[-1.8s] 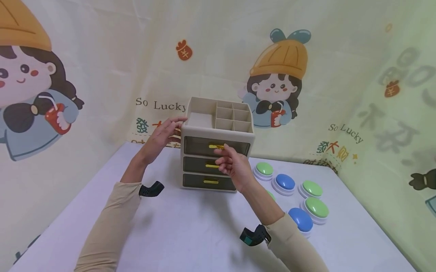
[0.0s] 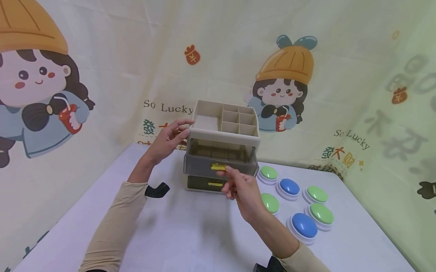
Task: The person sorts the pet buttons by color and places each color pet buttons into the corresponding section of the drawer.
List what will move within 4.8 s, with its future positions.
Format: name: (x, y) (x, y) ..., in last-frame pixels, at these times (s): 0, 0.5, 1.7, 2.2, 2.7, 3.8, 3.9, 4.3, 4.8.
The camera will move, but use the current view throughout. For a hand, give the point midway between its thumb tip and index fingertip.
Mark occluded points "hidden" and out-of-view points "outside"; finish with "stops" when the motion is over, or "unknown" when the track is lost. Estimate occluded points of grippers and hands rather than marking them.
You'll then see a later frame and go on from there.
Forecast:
translucent drawer with yellow handle: (221, 162) (222, 168) (222, 172) stops
green pet button: (269, 205) (269, 205) (269, 205) (269, 205) (269, 205) (265, 202) (265, 202) (265, 202) (269, 195)
right hand: (221, 173) (223, 184) (225, 221) (240, 215) (252, 205) (262, 202) (262, 203) (262, 202) (267, 192)

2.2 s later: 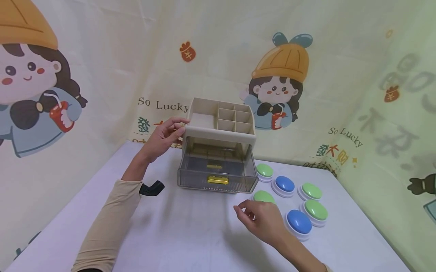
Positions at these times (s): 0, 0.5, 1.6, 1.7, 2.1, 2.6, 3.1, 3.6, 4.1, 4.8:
green pet button: (263, 199) (263, 199) (261, 200) (261, 201) (261, 200) (265, 193) (268, 184) (272, 172) (279, 163) (279, 154)
right hand: (236, 213) (248, 203) (258, 200) (258, 200) (258, 200) (263, 190) (271, 177) (276, 164) (282, 156) (278, 151)

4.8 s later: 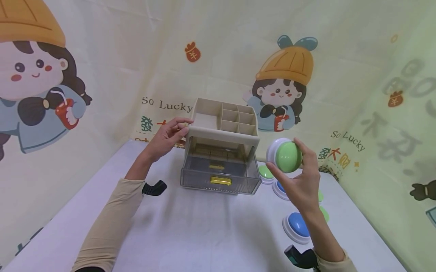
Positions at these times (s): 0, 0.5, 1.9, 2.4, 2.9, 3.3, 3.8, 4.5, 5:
green pet button: (284, 156) (276, 152) (235, 146) (221, 146) (209, 152) (207, 154) (205, 167) stops
right hand: (282, 153) (273, 149) (229, 144) (213, 144) (201, 150) (200, 152) (200, 151) (210, 146) (233, 141)

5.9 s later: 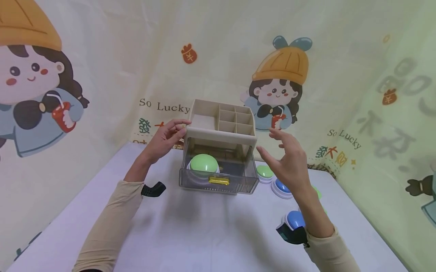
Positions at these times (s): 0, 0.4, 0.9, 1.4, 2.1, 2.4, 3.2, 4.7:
right hand: (265, 140) (275, 141) (285, 147) (292, 160) (302, 177) (309, 184) (318, 201) (318, 208)

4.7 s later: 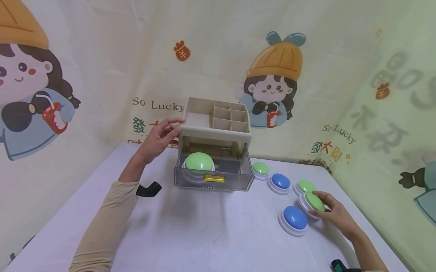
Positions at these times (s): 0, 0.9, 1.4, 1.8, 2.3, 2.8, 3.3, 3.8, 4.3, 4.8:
green pet button: (312, 204) (305, 193) (300, 186) (296, 176) (293, 169) (286, 162) (280, 157) (271, 151) (254, 152) (239, 156)
right hand: (313, 204) (306, 194) (302, 186) (299, 177) (294, 168) (287, 161) (281, 154) (272, 149) (254, 151) (238, 155)

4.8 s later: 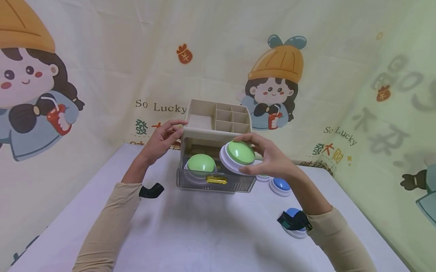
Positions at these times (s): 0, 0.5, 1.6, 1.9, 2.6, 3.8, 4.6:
green pet button: (238, 156) (234, 158) (233, 166) stops
right hand: (237, 155) (233, 157) (244, 149) (245, 155) (234, 196) (213, 205) (215, 188)

